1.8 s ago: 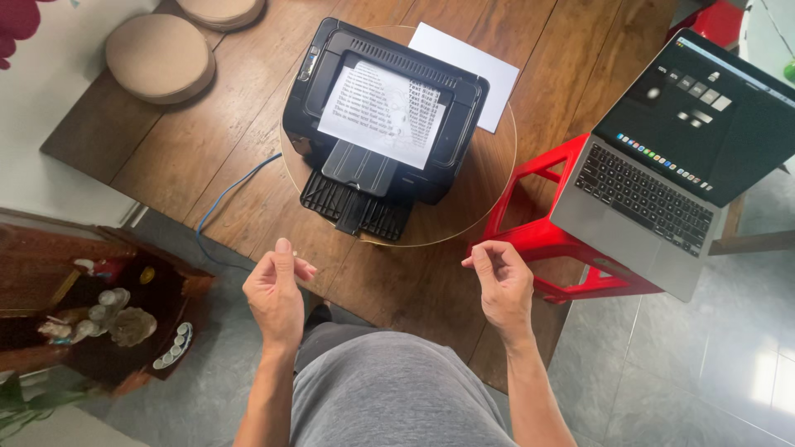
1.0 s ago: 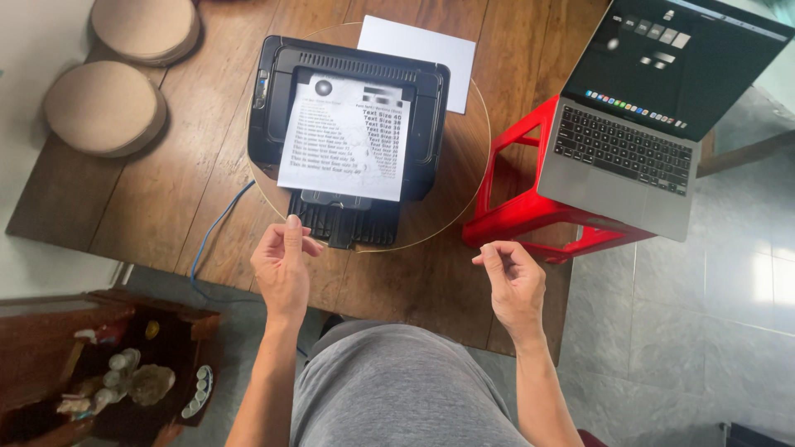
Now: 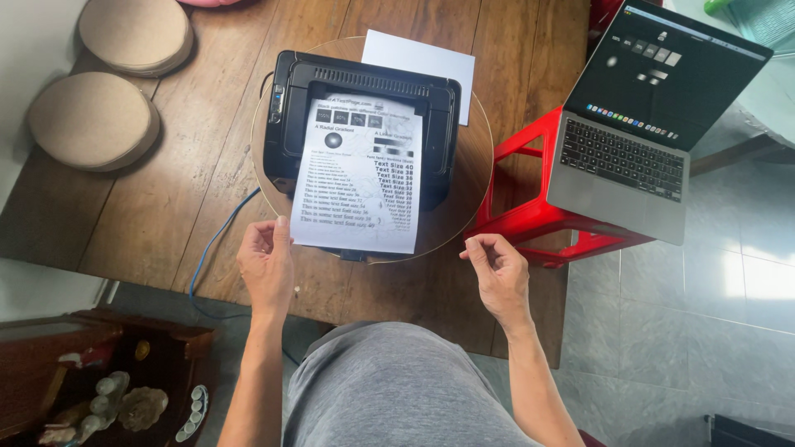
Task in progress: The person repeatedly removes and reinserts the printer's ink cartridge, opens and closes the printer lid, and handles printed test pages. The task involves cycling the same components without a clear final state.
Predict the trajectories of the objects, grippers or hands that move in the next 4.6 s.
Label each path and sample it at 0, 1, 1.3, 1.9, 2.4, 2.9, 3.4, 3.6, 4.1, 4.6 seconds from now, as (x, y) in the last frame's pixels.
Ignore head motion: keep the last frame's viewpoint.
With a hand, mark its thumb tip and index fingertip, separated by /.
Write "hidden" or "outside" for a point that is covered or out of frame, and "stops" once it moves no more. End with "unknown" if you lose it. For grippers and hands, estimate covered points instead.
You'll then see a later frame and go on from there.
printed test page: (360, 171) (370, 186) (390, 213) (482, 245) (398, 288) (325, 273) (333, 262) (335, 258) (329, 240) (336, 218)
left hand: (285, 219)/(286, 226) (296, 227)/(313, 207) (310, 254)/(319, 232) (416, 266)/(414, 263) (358, 285)/(361, 286) (287, 274)/(290, 276) (294, 250)/(298, 252) (297, 242)/(300, 244) (282, 249)/(289, 252) (288, 229)/(292, 234)
right hand: (470, 242)/(468, 245) (423, 219)/(413, 200) (455, 243)/(450, 229) (543, 255)/(540, 250) (435, 263)/(433, 264) (376, 261)/(374, 266) (379, 247)/(376, 251) (380, 244)/(378, 248) (372, 230)/(371, 236) (379, 224)/(379, 226)

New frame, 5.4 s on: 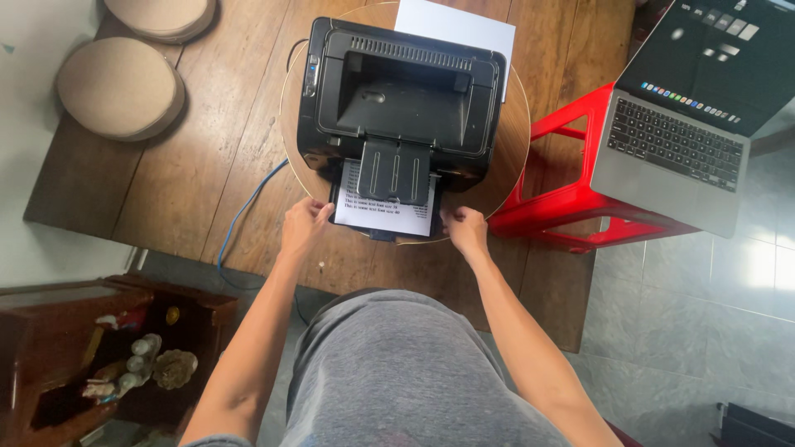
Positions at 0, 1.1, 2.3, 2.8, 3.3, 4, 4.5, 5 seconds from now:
black printer lid: (405, 94) (408, 81) (425, 18) (431, 27) stops
left hand: (331, 206)/(323, 208) (341, 105)/(335, 111) outside unknown
right hand: (442, 210)/(446, 219) (458, 145)/(501, 125) (462, 148)/(504, 128) (463, 149)/(504, 127) (401, 91)/(402, 83) (407, 86)/(413, 87) (418, 98)/(426, 103) (428, 86)/(434, 77)

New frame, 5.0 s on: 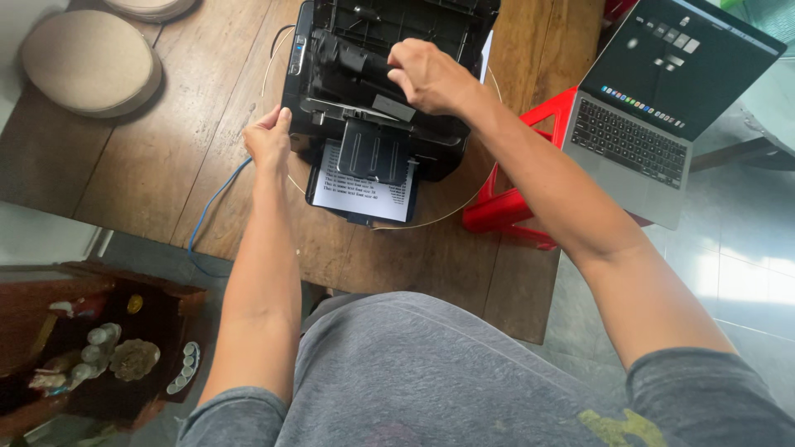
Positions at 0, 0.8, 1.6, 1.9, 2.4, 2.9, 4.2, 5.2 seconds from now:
black toner cartridge: (388, 77) (545, 211) (509, 157) (529, 156) (486, 71) (390, 79) (386, 86) (385, 84)
left hand: (287, 110)/(277, 106) (282, 113)/(275, 109) (280, 110)/(272, 105) (281, 110)/(273, 105) (289, 107)/(281, 104) (294, 102)/(287, 98) (297, 102)/(290, 100) (282, 101)/(279, 90)
right hand: (392, 75)/(398, 68) (562, 220)/(562, 218) (524, 174)/(524, 172) (543, 170)/(544, 172) (509, 83)/(516, 74) (396, 82)/(399, 70) (389, 91)/(398, 98) (372, 91)/(378, 96)

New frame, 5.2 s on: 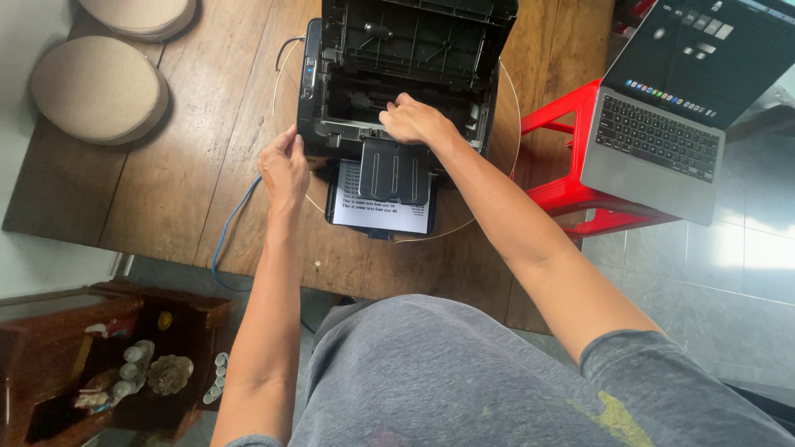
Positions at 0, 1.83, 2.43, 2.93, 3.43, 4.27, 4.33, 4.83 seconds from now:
black printer lid: (414, 37) (420, 43) (419, 64) (411, 96) (402, 96) (411, 88) stops
right hand: (388, 114)/(392, 117) outside (532, 66)/(530, 63) (486, 162)/(483, 148) (471, 171)/(472, 153) (465, 196)/(480, 167) (466, 197)/(483, 168) (466, 222)/(486, 198)

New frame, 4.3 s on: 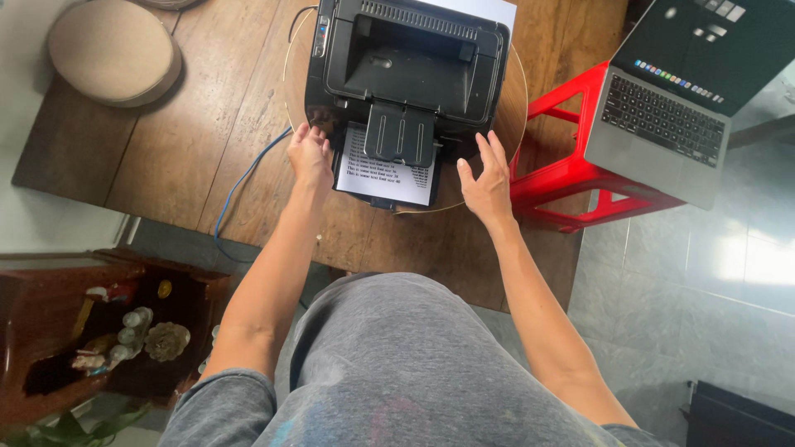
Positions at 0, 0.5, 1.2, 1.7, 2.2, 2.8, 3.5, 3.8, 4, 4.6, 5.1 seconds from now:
left hand: (320, 137)/(307, 123) (303, 117)/(313, 110) (291, 178)/(304, 163) (317, 169)/(328, 155) (327, 164)/(337, 154) (321, 114)/(334, 109) (297, 126)/(312, 120) (289, 125)/(304, 120) (287, 121)/(303, 117) (296, 111)/(313, 108) (308, 63)/(326, 57)
right hand: (461, 161)/(480, 134) (459, 180)/(479, 159) (451, 199)/(474, 171) (478, 211)/(497, 179) (521, 220)/(531, 189) (571, 194)/(568, 160) (590, 197)/(582, 167) (591, 198)/(583, 167) (592, 197)/(584, 166) (594, 197)/(586, 166) (608, 184)/(602, 152)

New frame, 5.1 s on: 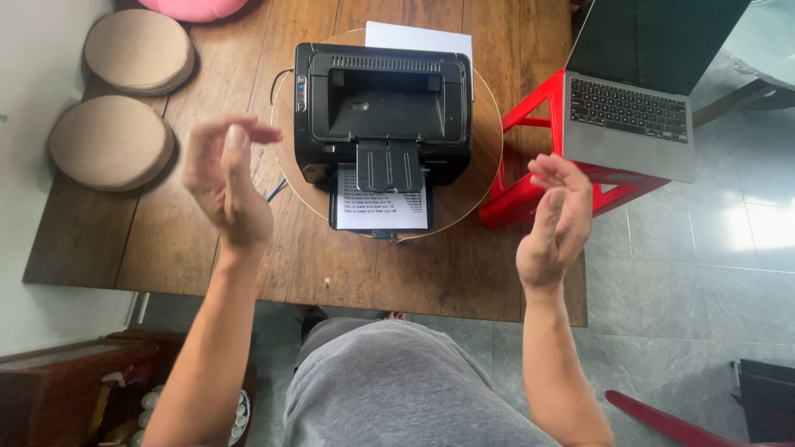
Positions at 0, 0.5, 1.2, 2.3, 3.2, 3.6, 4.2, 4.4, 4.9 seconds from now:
left hand: (233, 132)/(253, 122) (104, 117)/(132, 95) (123, 162)/(143, 156) (134, 153)/(151, 147) (143, 145)/(159, 139) (151, 142)/(166, 136) (155, 141)/(170, 135) stops
right hand: (558, 191)/(552, 158) (643, 164)/(628, 129) (629, 199)/(623, 176) (604, 188)/(599, 170) (599, 182)/(595, 162) (598, 177)/(594, 159) stops

